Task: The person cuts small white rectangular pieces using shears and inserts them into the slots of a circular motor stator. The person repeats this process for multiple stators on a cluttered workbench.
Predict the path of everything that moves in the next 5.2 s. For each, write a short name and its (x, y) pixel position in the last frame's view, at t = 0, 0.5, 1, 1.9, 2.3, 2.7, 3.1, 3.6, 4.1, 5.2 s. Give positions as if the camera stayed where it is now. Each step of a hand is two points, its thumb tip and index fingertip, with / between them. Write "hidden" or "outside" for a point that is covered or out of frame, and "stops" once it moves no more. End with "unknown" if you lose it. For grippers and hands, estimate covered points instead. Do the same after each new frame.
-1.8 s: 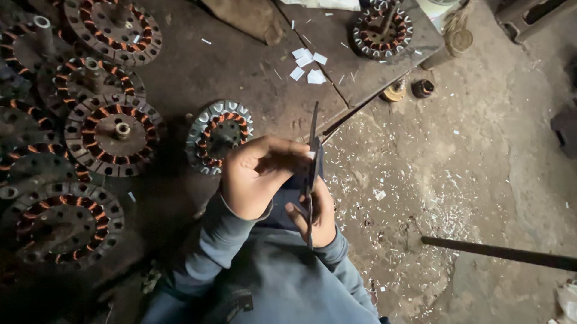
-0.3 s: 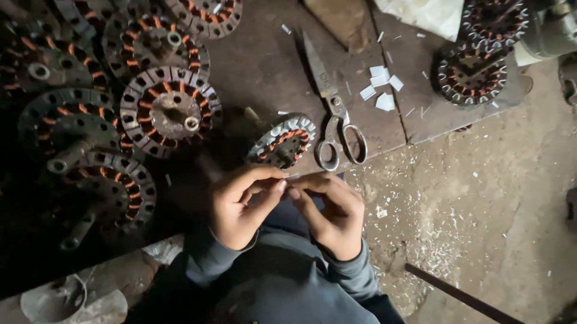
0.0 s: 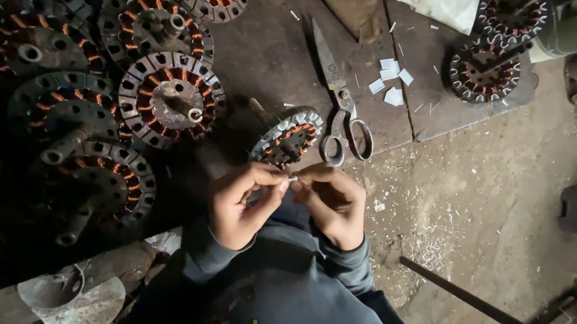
large metal shears: (342, 97) (342, 97) (342, 97) (342, 97) (342, 97) (342, 97) (342, 97) (342, 97) (342, 97) (363, 192)
dark green stator with copper coils and white slot liners: (287, 140) (287, 140) (289, 138) (283, 137) (279, 147) (289, 141) (287, 145) (291, 146) (293, 149) (297, 120)
small white paper piece: (292, 179) (272, 187) (277, 148) hidden hidden hidden hidden (276, 142) hidden hidden
left hand: (282, 187)/(282, 179) (269, 196)/(255, 198) (255, 160)/(250, 140) (257, 150)/(257, 138) (255, 149)/(254, 142) (252, 158)/(255, 145) (258, 157)/(254, 142) (275, 152)/(263, 137) (276, 153)/(265, 138) (407, 100)/(428, 81)
right hand: (298, 190)/(297, 179) (282, 194)/(277, 186) (285, 152)/(289, 140) (283, 138)/(279, 128) (277, 137)/(290, 124) (283, 162)/(279, 145) (280, 157)/(283, 145) (285, 149)/(282, 126) (307, 150)/(324, 120) (335, 227)/(339, 223)

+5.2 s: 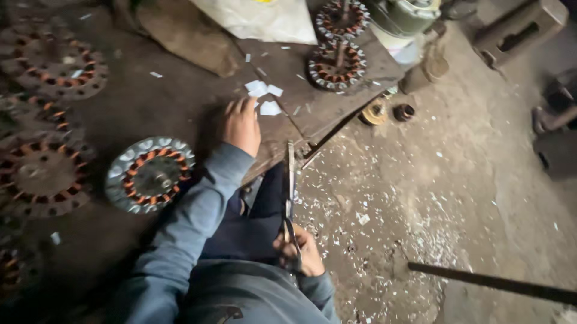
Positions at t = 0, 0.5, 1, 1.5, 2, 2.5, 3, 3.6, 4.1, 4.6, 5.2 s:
large metal shears: (289, 202) (321, 190) (307, 205) (319, 209) (317, 209) (320, 214) (278, 166) (222, 121) (225, 131) stops
small white paper piece: hidden (271, 165) (312, 170) (332, 182) (331, 180) (343, 193) (274, 188) (230, 178) (254, 186) (256, 196) (238, 206)
left hand: (258, 113)/(261, 92) (269, 167)/(274, 158) (310, 177)/(316, 164) (320, 183)/(324, 173) (316, 191)/(326, 172) (322, 201)/(335, 187) (268, 195)/(264, 180) (225, 187)/(223, 174) (244, 194)/(243, 181) (249, 200)/(246, 195) (234, 208)/(219, 211)
right hand: (278, 247)/(283, 241) (289, 240)/(295, 227) (283, 227)/(305, 212) (295, 221)/(317, 213) (299, 226)/(314, 220) (305, 229)/(317, 220) (281, 210)/(295, 202) (238, 167)/(245, 156) (263, 194)/(262, 186) (267, 197)/(264, 197) (249, 215)/(252, 206)

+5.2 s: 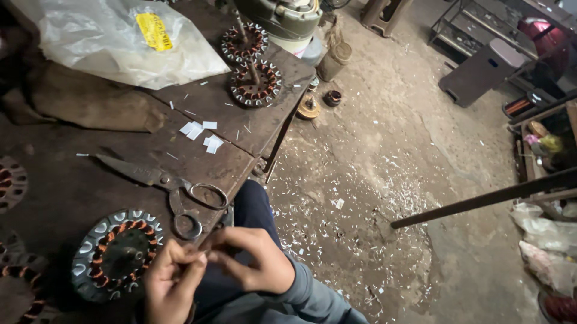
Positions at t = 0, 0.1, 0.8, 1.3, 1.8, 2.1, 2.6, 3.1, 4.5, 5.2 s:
dark green stator with copper coils and white slot liners: (118, 255) (118, 255) (118, 255) (121, 269) (134, 272) (145, 260) (142, 251) (144, 241) (154, 252) (173, 271)
small white paper piece: (205, 256) (201, 274) (157, 287) (108, 291) (132, 273) hidden hidden hidden hidden hidden
left hand: (204, 257)/(190, 267) (198, 268)/(186, 275) outside (123, 296)/(88, 280) (135, 295)/(110, 270) (143, 286)/(121, 263) (142, 272)/(122, 250) (156, 246)/(148, 222) (169, 249)/(164, 235) (173, 278)/(151, 274)
right hand: (215, 262)/(214, 251) (213, 281)/(208, 263) (171, 283)/(168, 279) (119, 289)/(112, 278) (149, 274)/(132, 269) (149, 264)/(156, 255) (146, 258)/(149, 249) (159, 281)/(148, 258) (170, 266)/(159, 254) (180, 264)/(176, 256)

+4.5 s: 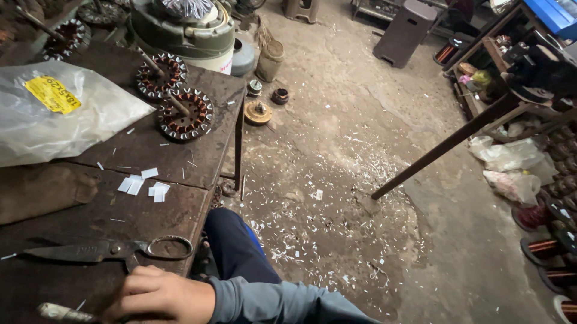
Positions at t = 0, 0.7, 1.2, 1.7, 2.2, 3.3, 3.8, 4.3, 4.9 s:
large metal shears: (117, 250) (117, 250) (117, 250) (117, 250) (117, 250) (271, 262) (258, 263) (225, 271) (222, 263)
dark green stator with copper coils and white slot liners: (113, 317) outside outside outside outside hidden hidden outside outside
small white paper piece: hidden hidden hidden hidden hidden hidden (175, 242) (192, 250) (189, 262)
left hand: (131, 306)/(123, 293) outside outside outside outside (192, 218)/(153, 208) (177, 251)/(171, 253) (186, 264)/(179, 254) (190, 276)/(178, 264)
right hand: outside/(115, 319) (140, 322)/(133, 316) outside/(133, 311) (87, 316)/(73, 306) (144, 285)/(124, 268) (271, 294)/(269, 270) (261, 295)/(271, 297) (231, 314)/(233, 269) (225, 313)/(225, 288)

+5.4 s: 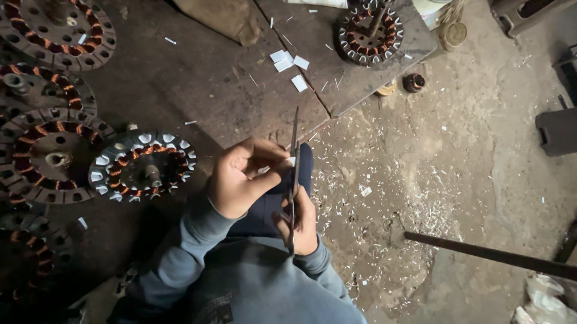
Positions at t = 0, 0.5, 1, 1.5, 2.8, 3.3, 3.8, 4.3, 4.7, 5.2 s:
large metal shears: (294, 180) (300, 189) (292, 192) (234, 104) (244, 95) stops
dark green stator with copper coils and white slot liners: (142, 167) (142, 167) (142, 167) (142, 167) (152, 161) (179, 167) (193, 170) (189, 165) (192, 176) (213, 195)
small white paper piece: (290, 162) (306, 169) (292, 163) (230, 175) (119, 149) (157, 166) (180, 174) hidden hidden hidden
left hand: (282, 173)/(280, 156) (293, 180)/(298, 161) (288, 170)/(285, 158) (226, 182)/(223, 171) (112, 174)/(69, 131) (150, 189)/(133, 150) (163, 197)/(154, 161) (159, 201)/(148, 162) (172, 196)/(156, 171) (183, 209)/(162, 196)
right hand: (277, 216)/(285, 201) (289, 227)/(289, 212) (286, 209)/(295, 211) (247, 157)/(251, 130) (125, 156)/(135, 147) (163, 175)/(167, 165) (185, 176)/(195, 171) (179, 187)/(175, 178) (184, 190)/(187, 170) (203, 198)/(196, 185)

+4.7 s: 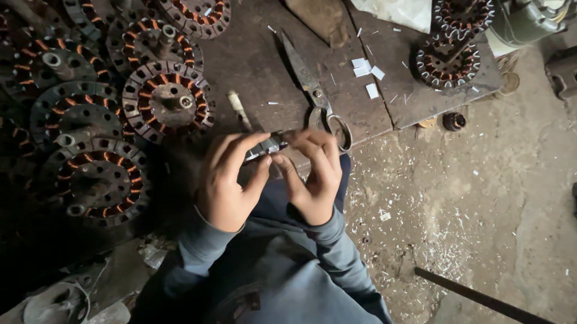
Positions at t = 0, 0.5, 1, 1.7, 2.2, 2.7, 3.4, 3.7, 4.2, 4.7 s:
dark green stator with copper coils and white slot liners: (261, 149) (270, 173) (264, 166) (257, 170) (255, 111) (257, 90) stops
translucent plastic bag with yellow label: (394, 13) (394, 13) (394, 13) (394, 13) (394, 13) (394, 13) outside outside outside outside
small stator with white slot liners and shaft: (463, 13) (463, 13) (463, 13) (463, 13) (463, 13) (463, 13) (463, 13) (463, 13) (454, 9) (449, 31)
left hand: (267, 158)/(265, 131) (269, 173)/(263, 154) (264, 176)/(266, 151) (278, 203)/(294, 183) (332, 231)/(332, 214) (518, 319)/(543, 307) outside outside outside outside
right hand: (275, 156)/(288, 139) (283, 170)/(287, 155) (292, 162)/(292, 138) (281, 130)/(280, 141) (268, 123)/(281, 118) (358, 145)/(378, 126) (414, 46)/(434, 2) (459, 24)/(468, 7) outside outside/(474, 7)

